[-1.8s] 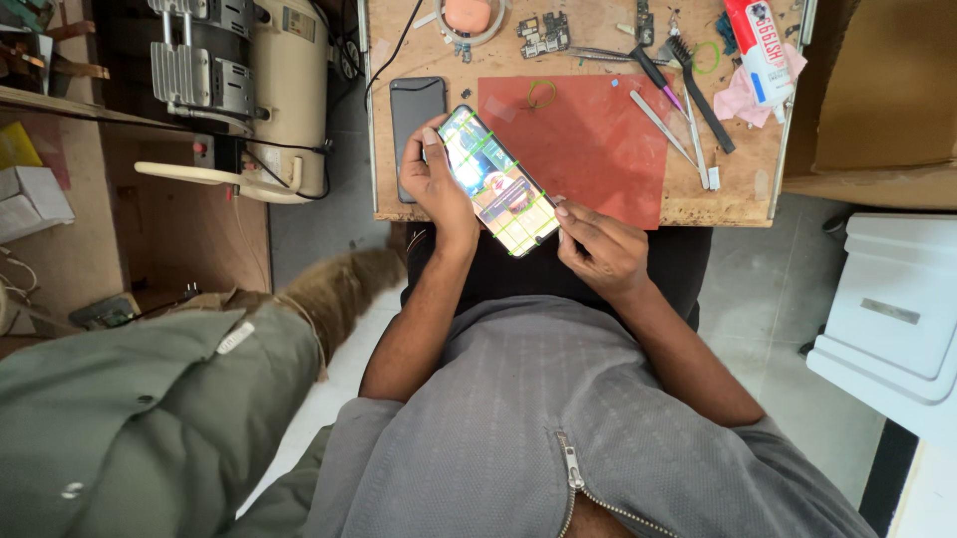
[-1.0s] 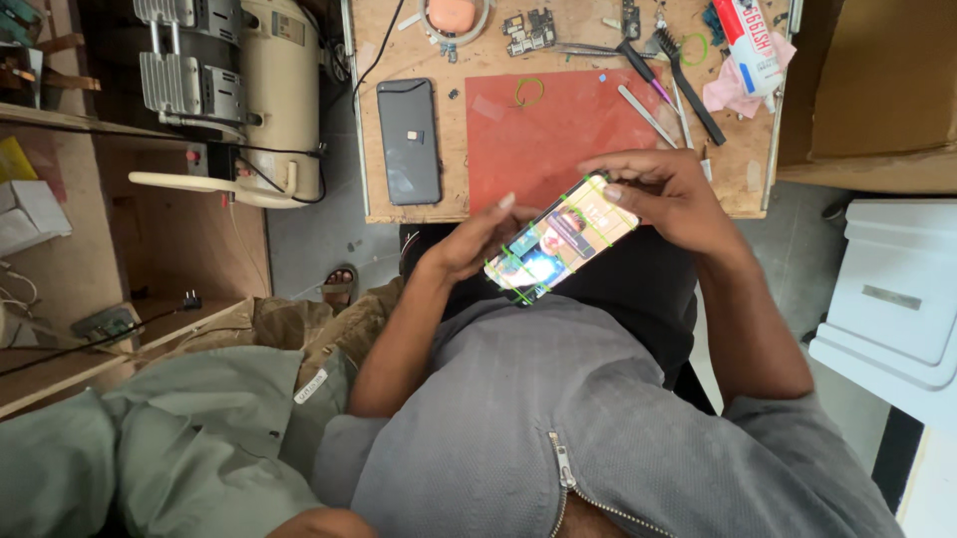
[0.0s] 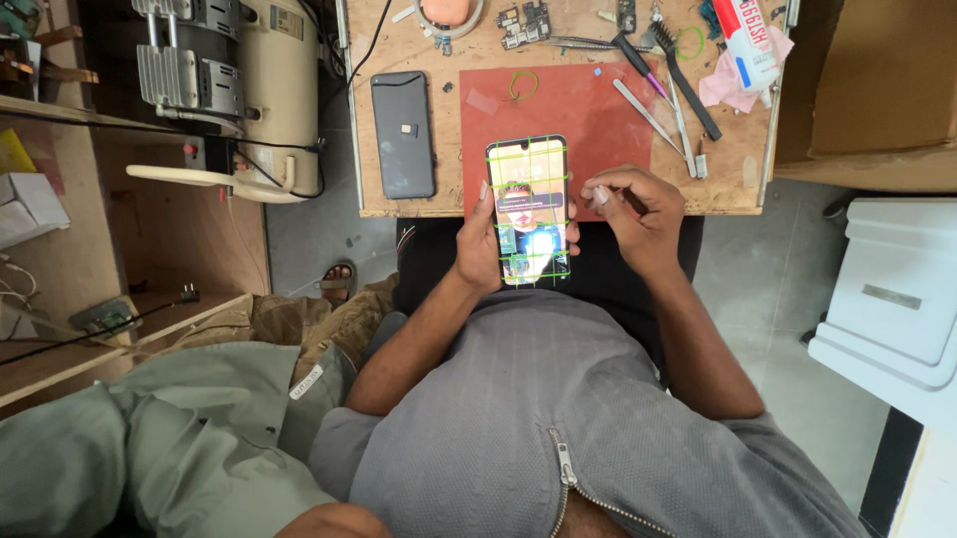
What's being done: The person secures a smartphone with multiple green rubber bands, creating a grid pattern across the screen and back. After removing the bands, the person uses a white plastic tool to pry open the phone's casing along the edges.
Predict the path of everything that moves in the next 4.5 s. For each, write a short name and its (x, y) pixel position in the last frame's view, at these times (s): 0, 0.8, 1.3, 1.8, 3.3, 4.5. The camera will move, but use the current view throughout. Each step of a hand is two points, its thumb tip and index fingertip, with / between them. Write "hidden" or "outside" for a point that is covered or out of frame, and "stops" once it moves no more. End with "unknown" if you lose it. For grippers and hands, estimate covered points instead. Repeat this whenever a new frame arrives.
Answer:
smartphone wrapped in green rubber bands: (529, 211) (429, 209) (366, 206) (361, 198) (537, 279) (530, 300)
left hand: (484, 181)/(562, 184) (371, 205)/(426, 166) (317, 212)/(353, 169) (315, 200)/(348, 156) (477, 250)/(541, 231) (501, 256)/(568, 272)
right hand: (599, 190)/(591, 187) (485, 149)/(481, 141) (390, 135)/(391, 124) (389, 142)/(392, 135) (567, 252)/(537, 203) (579, 291)/(584, 273)

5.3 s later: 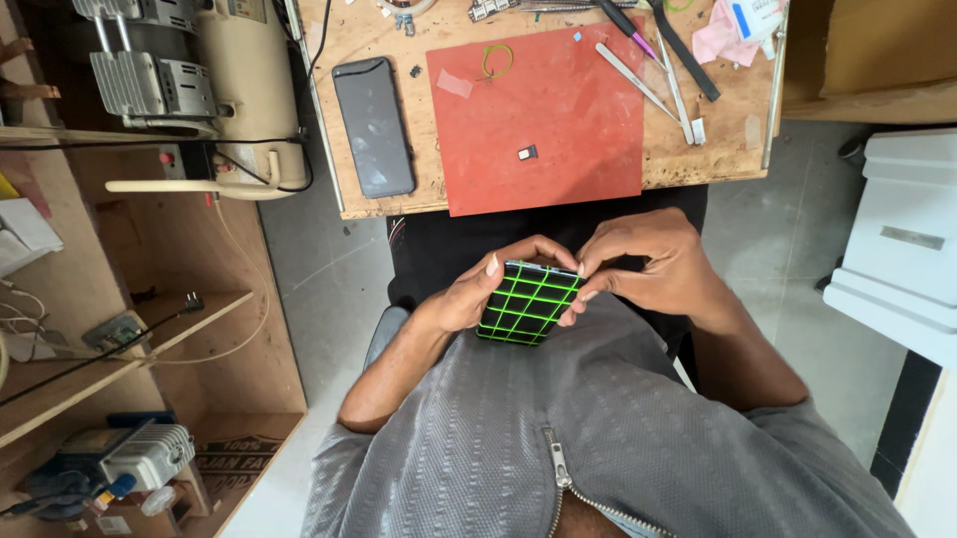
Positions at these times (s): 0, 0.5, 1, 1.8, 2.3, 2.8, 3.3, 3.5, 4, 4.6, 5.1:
smartphone wrapped in green rubber bands: (528, 303) (527, 303) (524, 303) (518, 304) (509, 302) (508, 300) (478, 281) (455, 274) (489, 291) (497, 300) (505, 302)
small SIM card tray: (528, 152) (528, 152) (528, 152) (528, 152) (528, 152) (528, 152) (528, 152) (523, 157) (518, 196) (506, 286) (513, 273)
left hand: (490, 260)/(571, 269) (487, 257)/(569, 269) (489, 256)/(569, 269) (471, 257)/(556, 266) (461, 254)/(549, 263) (459, 252)/(545, 260) (412, 241)/(506, 232) (386, 237)/(480, 220) (434, 272)/(521, 244) (454, 304)/(537, 261) (458, 283)/(542, 261)
right hand: (582, 283)/(589, 268) (582, 273)/(587, 266) (590, 264)/(586, 267) (562, 4)/outside outside (567, 6)/outside (552, 155)/(559, 148) (529, 163)/(549, 151) (518, 158)/(522, 149) (535, 268)/(539, 262) (537, 266)/(540, 256)

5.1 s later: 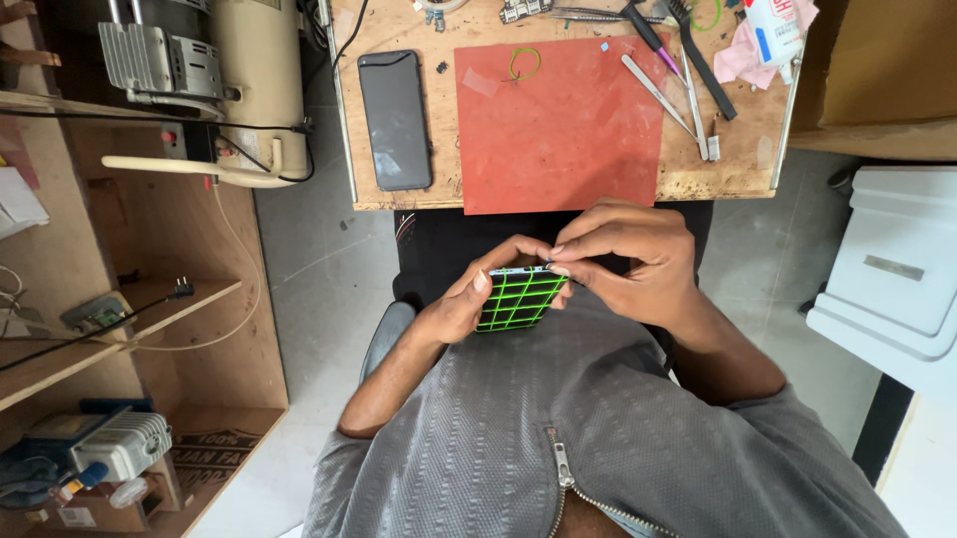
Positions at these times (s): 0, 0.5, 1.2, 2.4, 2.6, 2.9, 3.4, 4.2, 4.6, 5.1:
smartphone wrapped in green rubber bands: (520, 297) (517, 296) (518, 298) (521, 288) (523, 285) (528, 279) (506, 220) (475, 197) (473, 188) (586, 267)
left hand: (479, 274)/(556, 259) (477, 264)/(552, 259) (468, 266)/(551, 262) (483, 234)/(547, 209) (483, 231)/(549, 197) (487, 218)/(547, 196) (454, 189)/(526, 181) (411, 184)/(471, 147) (405, 196)/(454, 137) (521, 197)/(589, 226)
right hand: (554, 263)/(561, 252) (557, 270)/(554, 257) (571, 272)/(563, 258) (539, 261)/(532, 235) (546, 254)/(534, 228) (547, 246)/(532, 215) (552, 214)/(561, 157) (541, 256)/(541, 207) (559, 232)/(545, 187) (604, 195)/(577, 185)

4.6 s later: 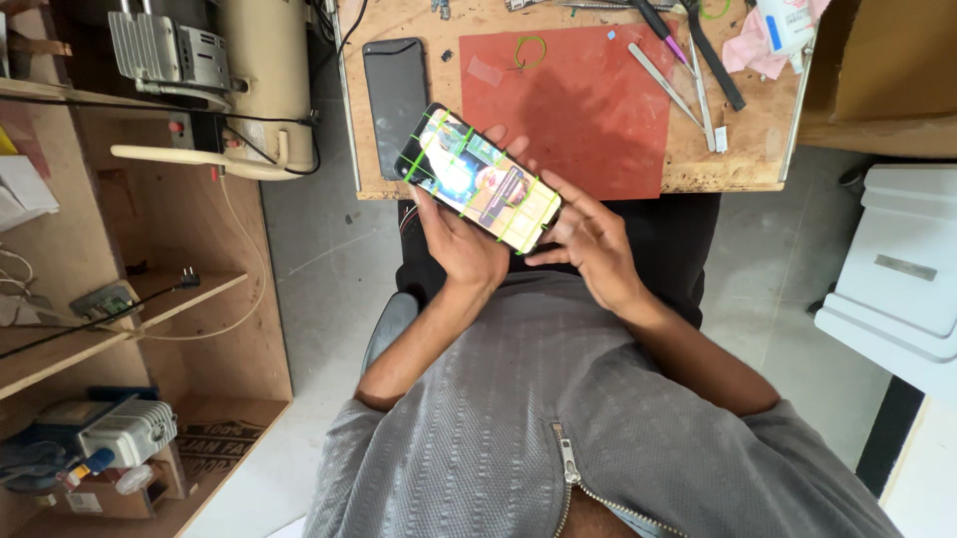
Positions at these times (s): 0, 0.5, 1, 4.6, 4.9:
smartphone wrapped in green rubber bands: (478, 179) (590, 259) (538, 156) hidden hidden
left hand: (410, 186)/(460, 128) (526, 189)/(593, 219) (478, 124)/(555, 113) (423, 107)/(350, 49) (425, 107)/(351, 53)
right hand: (563, 224)/(550, 179) (609, 187)/(582, 178) (584, 170)/(591, 116) unknown

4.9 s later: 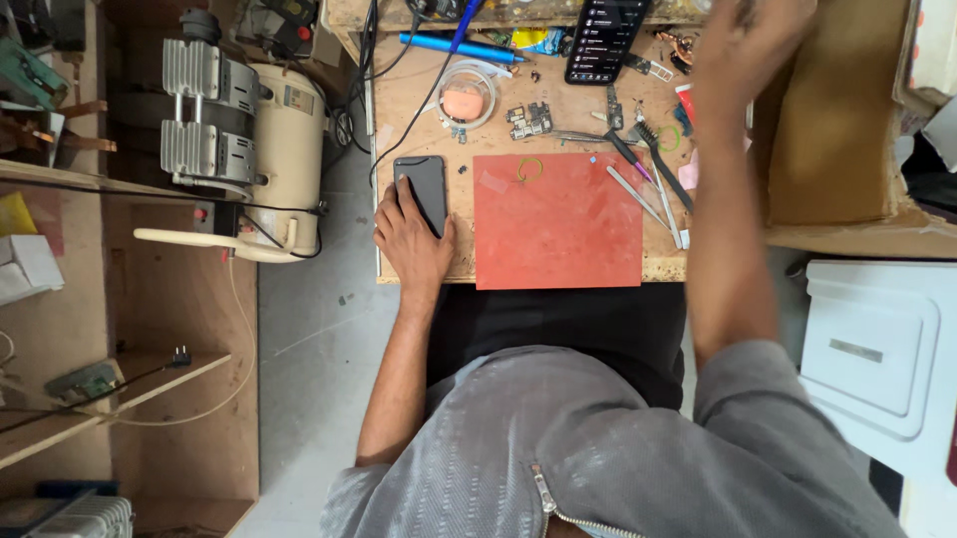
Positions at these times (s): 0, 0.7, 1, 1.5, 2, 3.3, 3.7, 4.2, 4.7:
blue-backed smartphone: (423, 196) (423, 196) (423, 196) (423, 196) (423, 196) (547, 257) (547, 261) (540, 259) (538, 261)
left hand: (452, 220)/(399, 178) (456, 221)/(404, 181) (456, 220)/(403, 180) (455, 218)/(402, 180) (455, 219)/(402, 180) (534, 275)/(508, 204) (523, 297)/(532, 236) (518, 296)/(522, 245) (517, 297)/(521, 248)

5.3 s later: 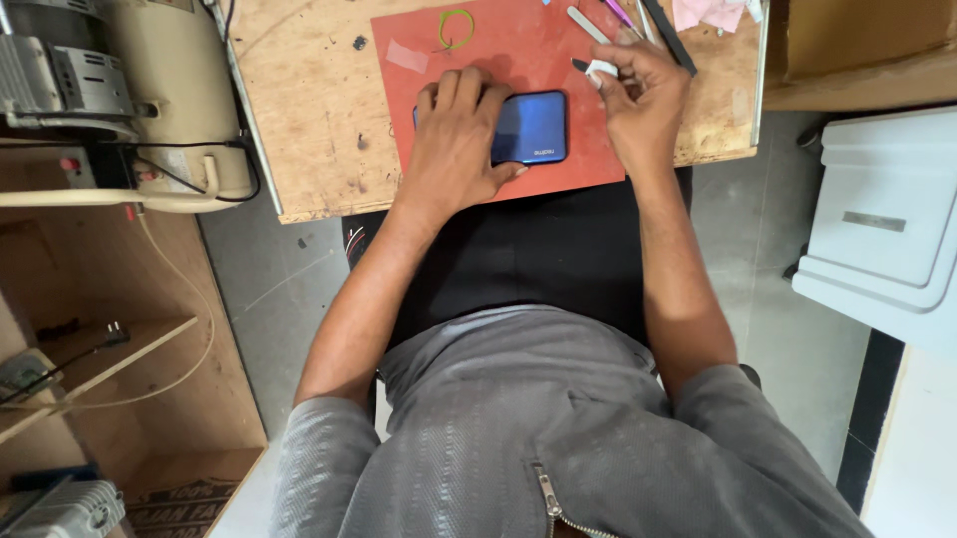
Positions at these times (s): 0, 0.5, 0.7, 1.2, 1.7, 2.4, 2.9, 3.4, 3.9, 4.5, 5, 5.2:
white-handled pry tool: (598, 69) (603, 108) (604, 111) (602, 119) (601, 122) (601, 127) (598, 128) (594, 128) (592, 133) (621, 124) (625, 82) (617, 85)
left hand: (519, 171)/(505, 89) (519, 165)/(511, 94) (517, 165)/(510, 96) (515, 164)/(508, 97) (515, 164)/(509, 96) (518, 166)/(508, 93) (518, 165)/(506, 92) (517, 168)/(505, 93) (516, 167)/(506, 93) (518, 171)/(506, 83) (520, 172)/(514, 98) (519, 165)/(517, 108)
right hand: (598, 72)/(596, 60) (591, 105)/(596, 110) (590, 108)/(592, 110) (587, 117)/(592, 118) (588, 120)/(594, 124) (586, 125)/(590, 126) (584, 126)/(587, 128) (581, 132)/(588, 138) (579, 136)/(587, 142) (607, 125)/(615, 125) (605, 97)/(611, 84) (598, 101)/(610, 74)

